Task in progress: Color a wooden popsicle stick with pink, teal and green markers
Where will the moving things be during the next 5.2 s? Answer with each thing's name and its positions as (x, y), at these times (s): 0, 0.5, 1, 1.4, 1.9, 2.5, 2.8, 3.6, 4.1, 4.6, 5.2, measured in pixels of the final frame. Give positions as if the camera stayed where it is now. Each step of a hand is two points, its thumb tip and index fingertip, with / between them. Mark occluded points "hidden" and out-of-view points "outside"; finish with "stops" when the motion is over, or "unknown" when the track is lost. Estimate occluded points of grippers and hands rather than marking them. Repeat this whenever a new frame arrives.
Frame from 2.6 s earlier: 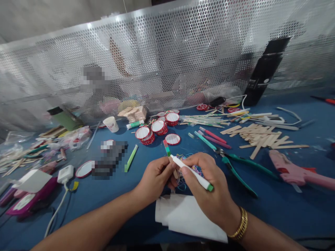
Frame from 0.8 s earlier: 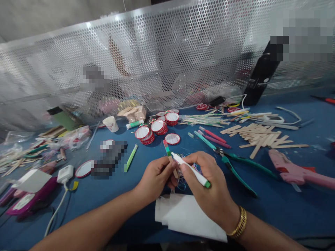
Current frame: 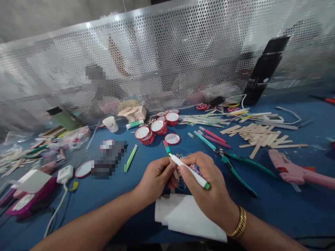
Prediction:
left hand: (180, 161)/(178, 174) (180, 161)/(177, 174) (180, 160)/(177, 174) (178, 160)/(177, 173) (183, 163)/(179, 175) (174, 157)/(175, 168) (178, 161)/(177, 170) (180, 161)/(180, 171) (180, 160)/(177, 170) stops

